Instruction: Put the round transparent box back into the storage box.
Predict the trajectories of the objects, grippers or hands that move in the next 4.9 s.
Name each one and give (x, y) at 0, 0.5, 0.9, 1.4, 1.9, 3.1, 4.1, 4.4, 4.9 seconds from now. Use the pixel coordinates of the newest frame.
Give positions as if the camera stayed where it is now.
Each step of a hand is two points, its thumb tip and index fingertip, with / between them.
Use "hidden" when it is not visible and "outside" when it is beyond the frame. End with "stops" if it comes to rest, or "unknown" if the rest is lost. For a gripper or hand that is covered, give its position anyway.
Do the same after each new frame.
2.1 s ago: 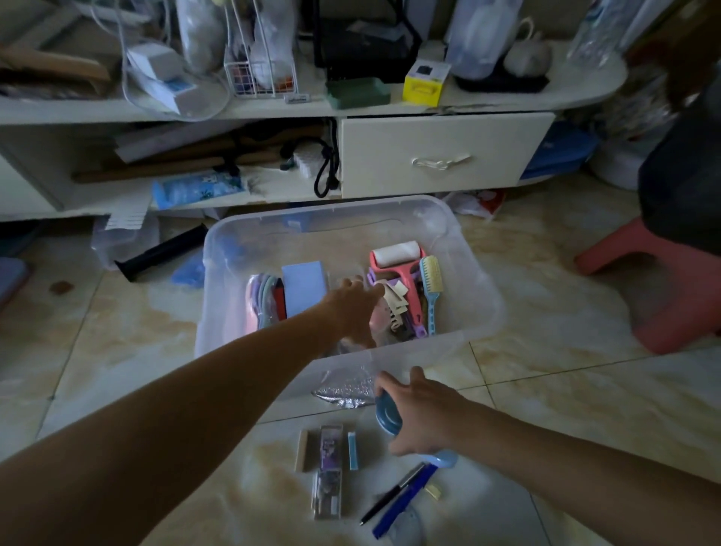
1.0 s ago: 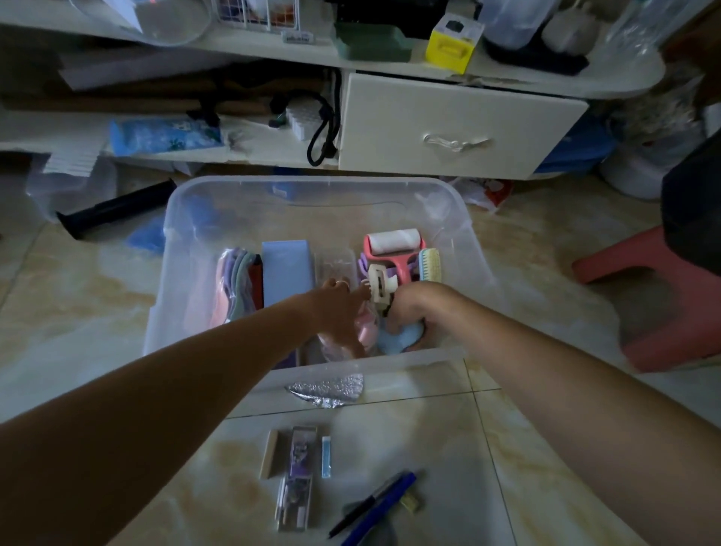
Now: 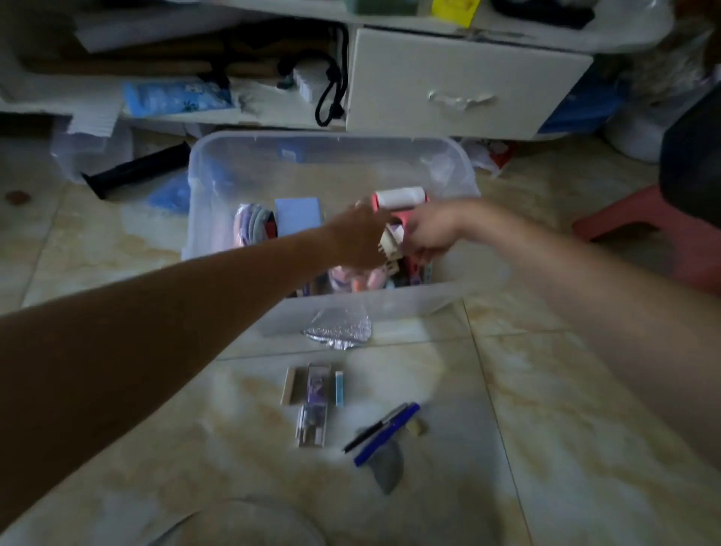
small clear rectangular box: (312, 426) (312, 426) (324, 414) (340, 398) (358, 380) (412, 262) (399, 280) stops
small clear box with purple contents: (318, 384) (318, 384) (321, 398) (336, 385) hidden hidden (415, 263) (408, 268) (400, 240)
small slim blue box: (339, 388) (339, 388) (353, 386) (372, 383) (393, 380) (439, 258) hidden hidden (403, 242)
small tan wooden block: (288, 386) (288, 386) (299, 408) (313, 438) (333, 430) (342, 244) hidden hidden (329, 258)
left hand: (382, 254)/(388, 216) (370, 343)/(385, 308) (340, 414)/(307, 368) (338, 418)/(309, 372) (359, 420)/(354, 395) (352, 214)/(354, 216) (364, 209)/(368, 208) (372, 220)/(377, 217) (340, 247)/(339, 243)
right hand: (402, 252)/(409, 259) (375, 374)/(389, 370) (312, 380)/(335, 350) (325, 374)/(332, 362) (372, 377)/(377, 380) (420, 258)/(424, 260) (415, 283)/(398, 274) (409, 279)/(395, 274) (388, 235)/(381, 244)

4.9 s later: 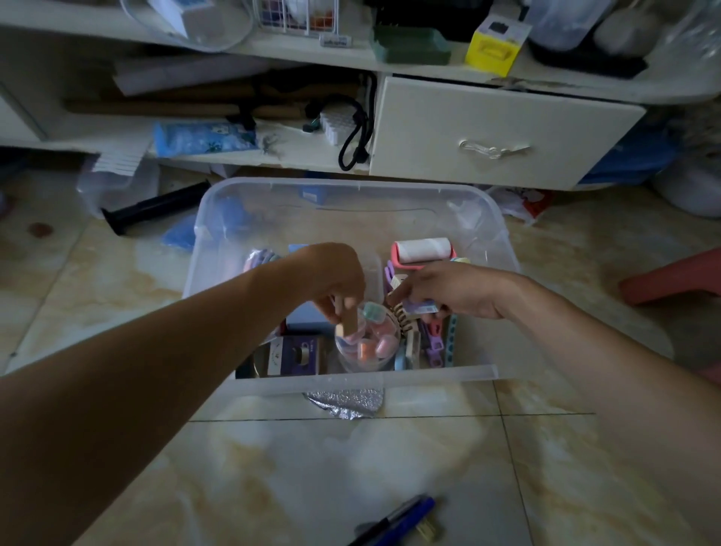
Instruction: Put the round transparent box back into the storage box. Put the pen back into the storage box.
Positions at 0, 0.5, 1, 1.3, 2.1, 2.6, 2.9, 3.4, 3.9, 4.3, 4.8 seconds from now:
small clear box with purple contents: (420, 305) (386, 324) (384, 331) (384, 338) (343, 357) (373, 362) hidden hidden hidden hidden hidden
small slim blue box: (424, 310) (407, 324) (388, 340) (376, 351) hidden hidden hidden hidden hidden hidden hidden
small tan wooden block: (339, 321) (350, 319) (339, 335) (324, 340) hidden hidden hidden hidden hidden hidden hidden
blue and black pens: (394, 524) (394, 524) (394, 524) (394, 524) (394, 524) (394, 524) (394, 524) (394, 524) (394, 524) (394, 524) (408, 504)
left hand: (351, 312)/(351, 305) (336, 300)/(336, 300) (323, 323)/(323, 324) (308, 346)/(301, 343) (312, 372)/(324, 369) (342, 372)/(334, 370) (341, 373)/(335, 370) (337, 374)/(334, 371) (349, 322)/(336, 327) (428, 457)/(422, 454) (385, 530)/(387, 486)
right hand: (407, 299)/(399, 307) (389, 326)/(388, 311) (391, 329)/(386, 314) (383, 331)/(379, 317) (349, 349)/(349, 338) (383, 358)/(385, 354) (371, 369)/(371, 357) (379, 354)/(367, 365) (390, 357)/(391, 371) (428, 502)/(414, 501) (425, 516)/(423, 485)

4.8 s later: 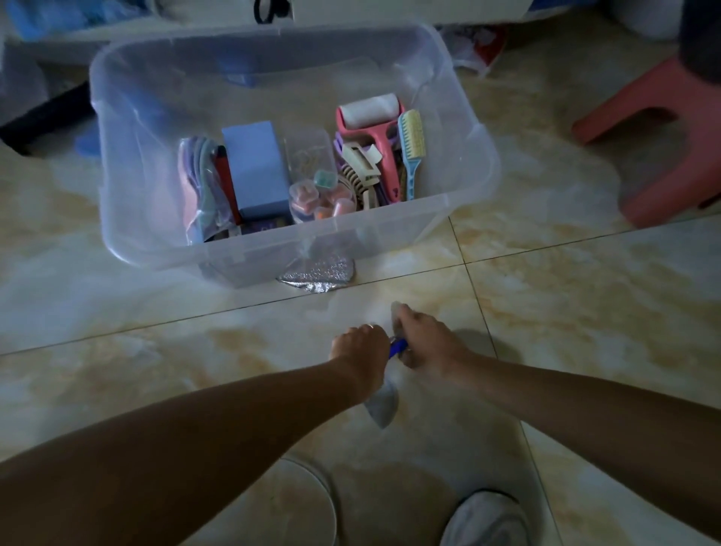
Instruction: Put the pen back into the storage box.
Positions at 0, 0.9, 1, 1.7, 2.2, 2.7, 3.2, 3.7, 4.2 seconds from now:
blue and black pens: (391, 350) (374, 355) (372, 349) (298, 112) (244, 127) (199, 162) (157, 155) (207, 172) (265, 187)
round transparent box: (382, 403) (372, 381) (373, 373) (391, 136) (290, 110) (250, 136) (202, 117) (285, 145) (323, 164)
left hand: (372, 368)/(369, 338) (357, 364)/(356, 345) (355, 368)/(352, 346) (321, 119)/(326, 137) (262, 126)/(273, 132) (221, 150)/(227, 154) (193, 146)/(192, 148) (225, 164)/(224, 167) (279, 198)/(270, 196)
right hand: (405, 352)/(399, 328) (364, 377)/(380, 347) (359, 380)/(372, 345) (353, 94)/(356, 121) (282, 97)/(272, 104) (241, 135)/(239, 150) (212, 134)/(199, 121) (289, 135)/(288, 139) (340, 138)/(356, 148)

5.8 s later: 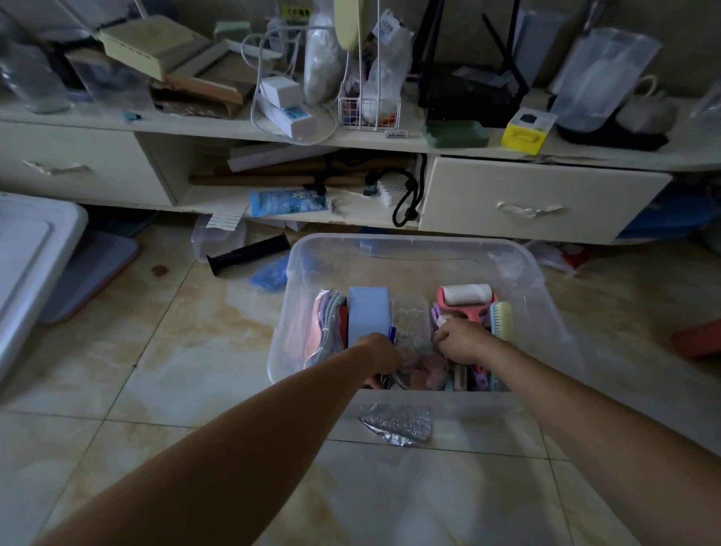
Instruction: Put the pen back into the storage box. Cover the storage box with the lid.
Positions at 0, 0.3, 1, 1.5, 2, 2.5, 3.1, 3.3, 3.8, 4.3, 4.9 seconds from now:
white storage box lid with handle: (17, 270) (17, 270) (17, 270) (17, 270) (17, 270) outside outside outside outside (11, 280) (337, 275)
left hand: (393, 361)/(390, 363) (385, 358)/(379, 357) (287, 235)/(289, 240) (17, 312)/(3, 300) (5, 306)/outside outside outside outside (19, 297)/outside (70, 305)/(53, 290) (354, 246)/(329, 254)
right hand: (443, 343)/(436, 338) (441, 340)/(440, 338) (352, 235)/(349, 243) (178, 266)/(170, 276) (135, 306)/(128, 316) (98, 298)/(93, 308) (69, 294)/(64, 305) (65, 299)/(61, 311) (58, 305)/(54, 316) (114, 223)/(139, 186) (463, 203)/(474, 201)

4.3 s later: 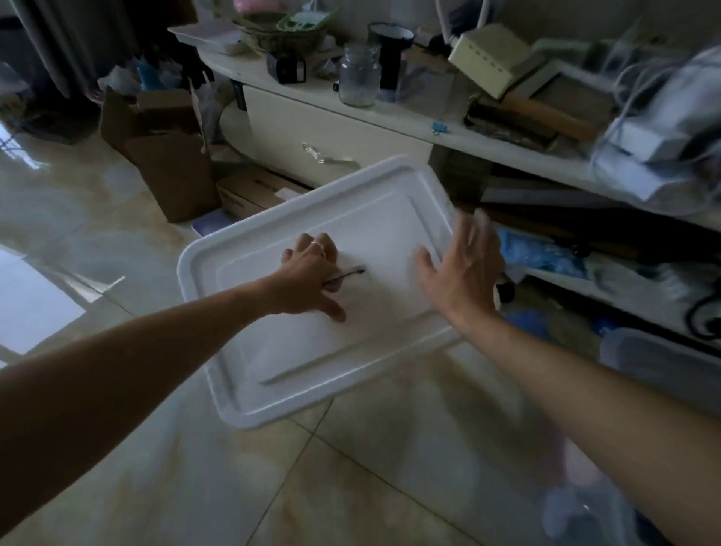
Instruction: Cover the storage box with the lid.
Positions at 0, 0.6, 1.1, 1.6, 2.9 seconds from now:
white storage box lid with handle: (332, 287) outside outside outside outside
left hand: (348, 318)/(332, 294) outside outside (644, 369)/(611, 371) (646, 368)/(597, 398)
right hand: (421, 249)/(457, 215) outside outside outside outside

